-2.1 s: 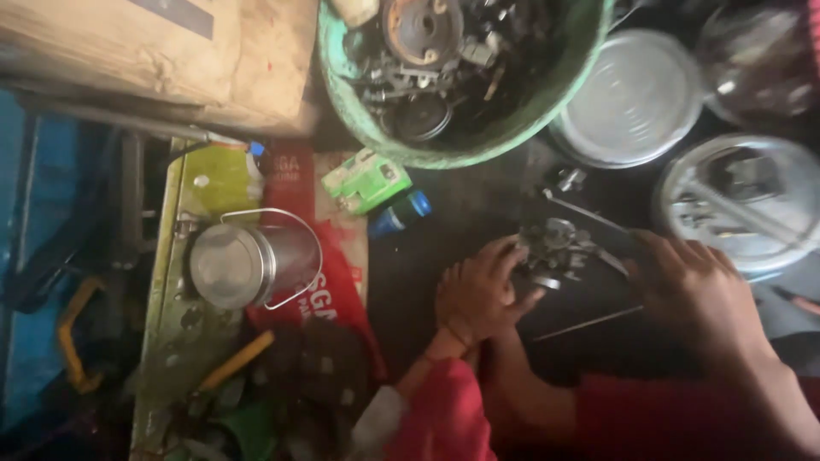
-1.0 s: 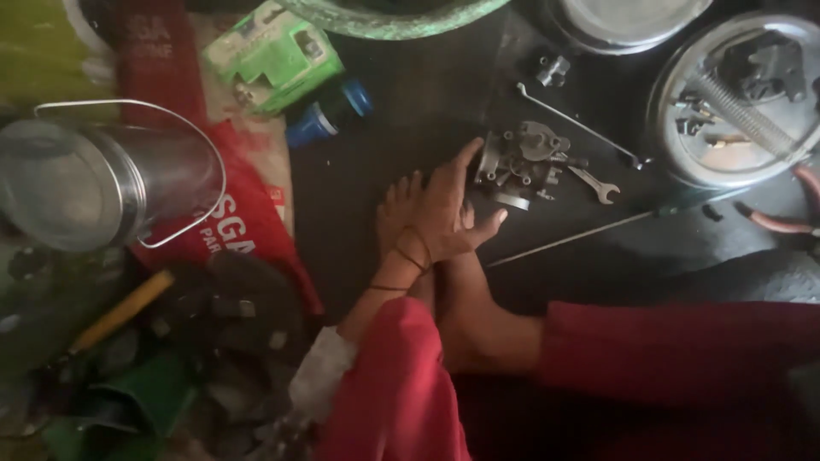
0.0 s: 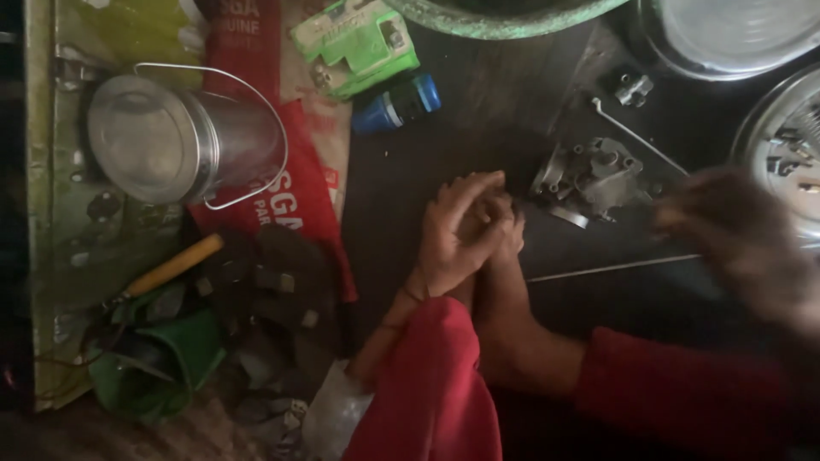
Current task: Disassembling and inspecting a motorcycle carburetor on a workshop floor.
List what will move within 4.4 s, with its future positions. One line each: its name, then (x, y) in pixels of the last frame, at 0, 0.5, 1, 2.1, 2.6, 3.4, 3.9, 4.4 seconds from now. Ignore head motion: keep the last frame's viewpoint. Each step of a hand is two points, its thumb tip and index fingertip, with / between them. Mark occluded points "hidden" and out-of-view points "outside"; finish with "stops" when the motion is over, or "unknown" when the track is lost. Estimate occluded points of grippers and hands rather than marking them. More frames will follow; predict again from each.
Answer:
flat metal carburetor bracket: (641, 199) (564, 210) (556, 207) stops
left hand: (505, 218)/(498, 175) (550, 235)/(540, 203) (559, 229)/(541, 210) (560, 226)/(532, 204) (561, 225)/(539, 207) (560, 221)/(532, 198) stops
right hand: (706, 228)/(700, 195) (611, 218)/(621, 198) outside (734, 177)/(737, 147) (605, 210)/(600, 182) (599, 219)/(585, 192) (600, 218)/(585, 193) (592, 204)/(592, 191)

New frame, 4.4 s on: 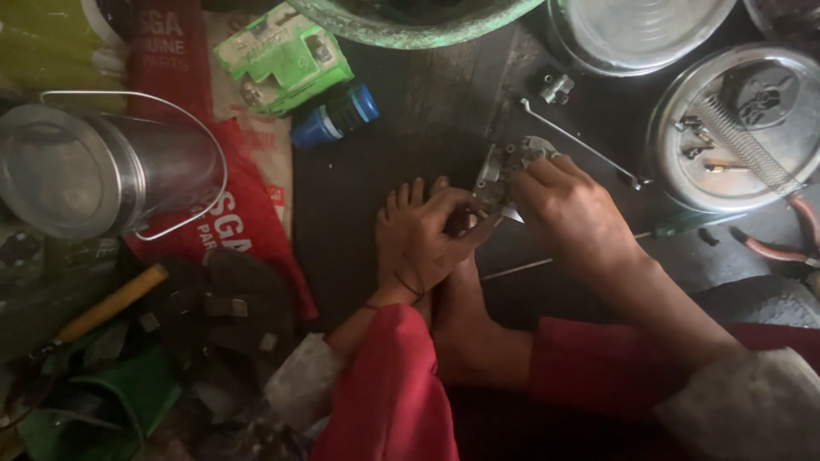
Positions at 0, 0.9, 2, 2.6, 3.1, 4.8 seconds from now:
flat metal carburetor bracket: (489, 205) (488, 203) (486, 205) (491, 209) (493, 206) (481, 224)
left hand: (497, 223)/(467, 203) (495, 221)/(469, 206) (489, 225)/(464, 205) (498, 229)/(468, 208) (500, 225)/(473, 206) (474, 252)/(465, 232)
right hand: (522, 202)/(521, 190) (547, 216)/(517, 183) (544, 200)/(541, 182) (532, 204)/(525, 188) (527, 210)/(520, 190) unknown

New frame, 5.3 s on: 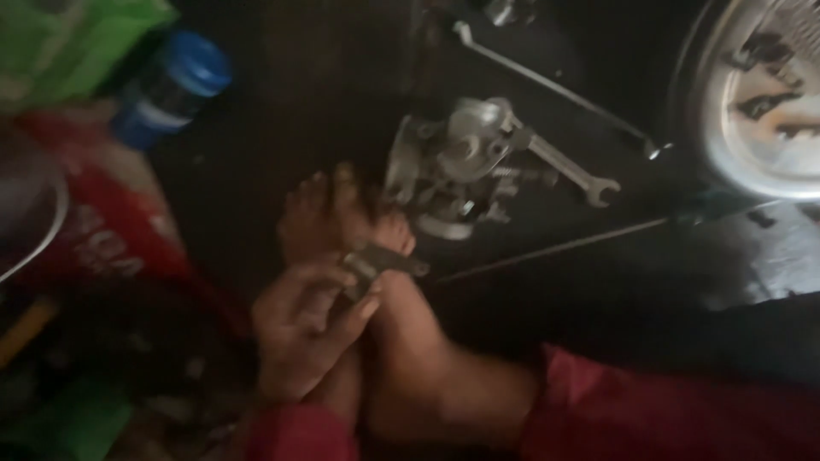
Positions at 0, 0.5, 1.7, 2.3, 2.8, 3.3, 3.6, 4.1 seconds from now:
flat metal carburetor bracket: (379, 265) (367, 293) (348, 271) (383, 281) (396, 269) (400, 268) (399, 271) (426, 322)
left hand: (366, 303)/(355, 277) (376, 329)/(354, 317) (354, 314)/(330, 295) (387, 325)/(356, 297) (398, 315)/(372, 308) (394, 310)/(371, 302) (396, 315)/(374, 309) (422, 366)/(390, 325)

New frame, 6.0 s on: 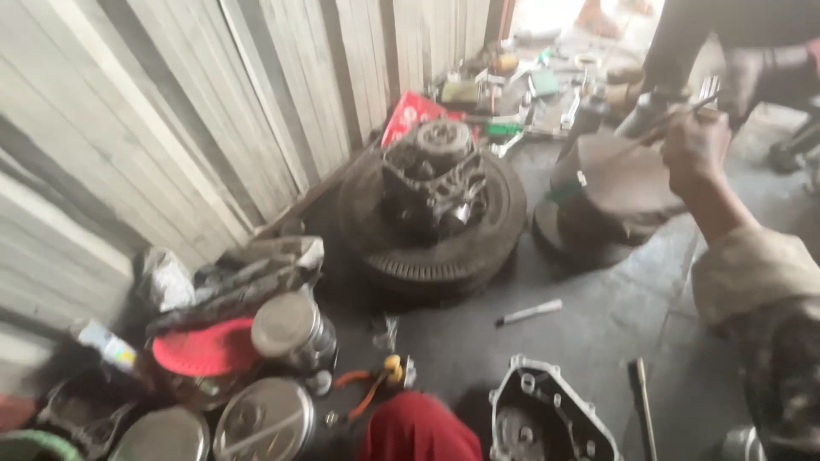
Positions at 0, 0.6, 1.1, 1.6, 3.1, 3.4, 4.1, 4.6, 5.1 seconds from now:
right hand: (669, 114)/(655, 121) (579, 139)/(570, 139) (354, 350)/(342, 350) outside outside outside outside outside outside

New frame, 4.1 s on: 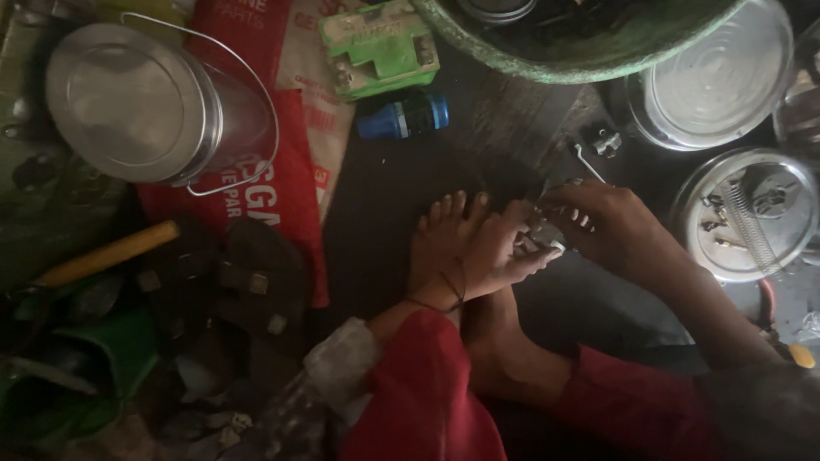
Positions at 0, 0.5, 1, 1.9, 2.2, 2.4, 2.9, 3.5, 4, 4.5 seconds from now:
right hand: (552, 221)/(539, 201) (553, 232)/(542, 213) (548, 220)/(544, 198) (556, 232)/(551, 217) (553, 233)/(532, 201) (557, 234)/(530, 202) (546, 227)/(533, 198) (552, 232)/(533, 205) (557, 228)/(548, 206) (552, 228)/(547, 206)

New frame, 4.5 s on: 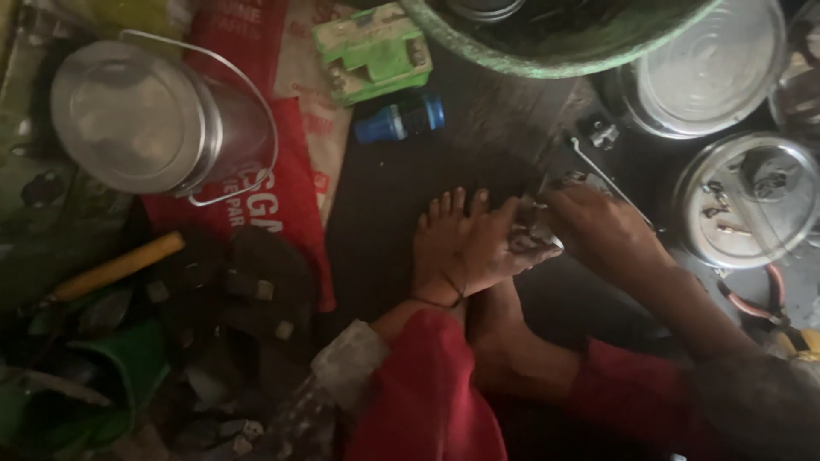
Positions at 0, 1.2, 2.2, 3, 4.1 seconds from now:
left hand: (554, 258)/(519, 205) (543, 251)/(522, 201) (545, 246)/(520, 216) stops
right hand: (553, 224)/(547, 202) (740, 215)/(742, 201) (598, 231)/(600, 214) (557, 215)/(563, 186) (547, 219)/(547, 194)

